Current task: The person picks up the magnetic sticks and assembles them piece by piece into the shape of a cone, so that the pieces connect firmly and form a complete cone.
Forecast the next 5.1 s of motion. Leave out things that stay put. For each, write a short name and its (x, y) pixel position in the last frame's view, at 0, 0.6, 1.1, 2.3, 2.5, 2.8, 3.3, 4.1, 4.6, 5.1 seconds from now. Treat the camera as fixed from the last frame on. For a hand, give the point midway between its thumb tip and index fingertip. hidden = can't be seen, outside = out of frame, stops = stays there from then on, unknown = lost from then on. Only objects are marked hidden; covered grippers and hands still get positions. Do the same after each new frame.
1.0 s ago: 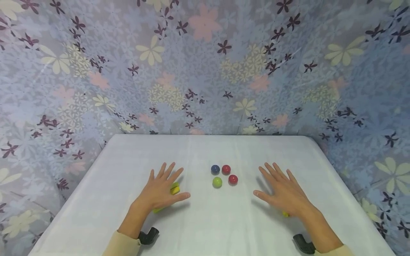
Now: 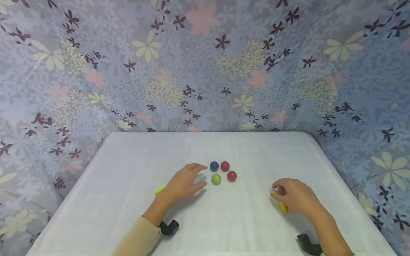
green magnetic ball: (216, 179) (217, 179) (216, 179) (218, 181) (219, 183) (221, 183) (223, 184) stops
curved yellow magnetic stick: (281, 203) (278, 200) (276, 200) (262, 195) (259, 193) (255, 191) (246, 191) (239, 189) (224, 199) (221, 198)
left hand: (211, 175) (221, 177) (223, 179) (224, 182) (226, 183) (228, 184) (230, 185) (233, 186) (233, 182) (232, 182)
right hand: (275, 192) (275, 198) (277, 199) (263, 194) (260, 193) (255, 191) (246, 190) (240, 189) (234, 193) (237, 192)

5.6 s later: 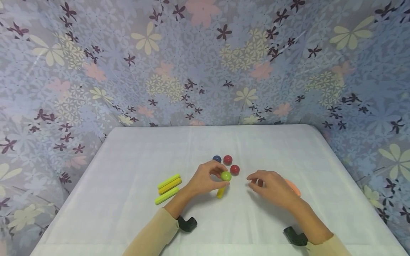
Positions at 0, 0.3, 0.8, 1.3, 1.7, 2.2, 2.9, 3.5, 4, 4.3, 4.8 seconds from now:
curved peach magnetic stick: (290, 191) (290, 191) (290, 191) (290, 191) (290, 191) (286, 189) (283, 190) (272, 186) (260, 182) (254, 182) (246, 182)
right hand: (253, 182) (259, 181) (268, 179) (280, 181) (287, 183) (286, 186) (281, 188) (271, 185) (259, 181) (253, 181) (246, 182)

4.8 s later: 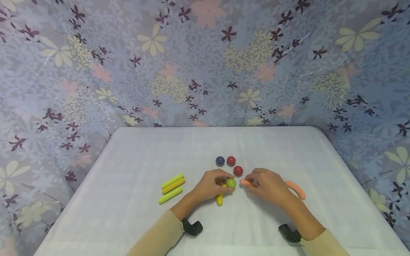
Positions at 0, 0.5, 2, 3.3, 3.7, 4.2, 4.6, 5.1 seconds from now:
green magnetic ball: (231, 183) (230, 184) (224, 184) (220, 179) stops
red magnetic ball: (238, 171) (238, 171) (238, 171) (246, 175) (247, 178) (244, 177) stops
curved peach magnetic stick: (248, 183) (243, 184) (238, 183) (234, 176) (231, 173) stops
left hand: (238, 184) (238, 184) (236, 183) (232, 177) (232, 175) stops
right hand: (248, 184) (244, 184) (249, 174) (247, 177) (250, 179) (248, 178) (246, 178) (244, 173)

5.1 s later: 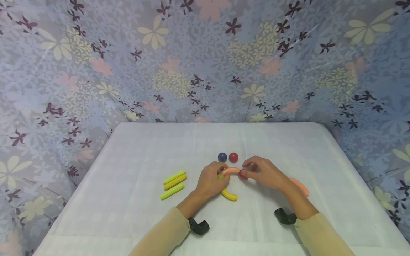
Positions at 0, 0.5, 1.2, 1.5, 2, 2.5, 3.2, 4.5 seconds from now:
red magnetic ball: (233, 157) (233, 157) (239, 160) (242, 162) (244, 166) (245, 174) (241, 193) (240, 196)
right hand: (247, 170) (240, 155) (242, 160) (244, 161) (248, 167) (249, 175) (245, 194) (249, 193)

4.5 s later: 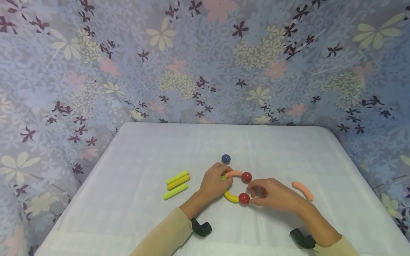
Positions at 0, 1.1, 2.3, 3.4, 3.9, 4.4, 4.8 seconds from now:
curved peach magnetic stick: (304, 190) (304, 190) (299, 191) (265, 186) (261, 187) (256, 189) (255, 190)
right hand: (253, 196) (293, 181) (294, 183) (263, 183) (259, 183) (257, 184) (256, 185)

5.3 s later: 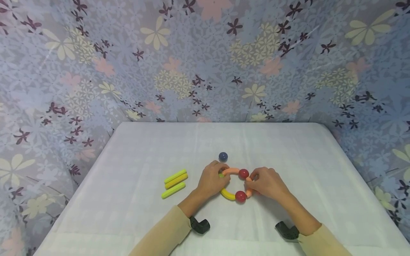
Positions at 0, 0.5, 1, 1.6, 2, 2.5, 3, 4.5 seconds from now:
straight lime magnetic stick: (176, 176) (176, 176) (176, 176) (176, 176) (176, 176) (176, 176) (176, 176) (181, 158)
left hand: (233, 172) (233, 171) (233, 171) (232, 171) (226, 167) (197, 164) (183, 172) (187, 155)

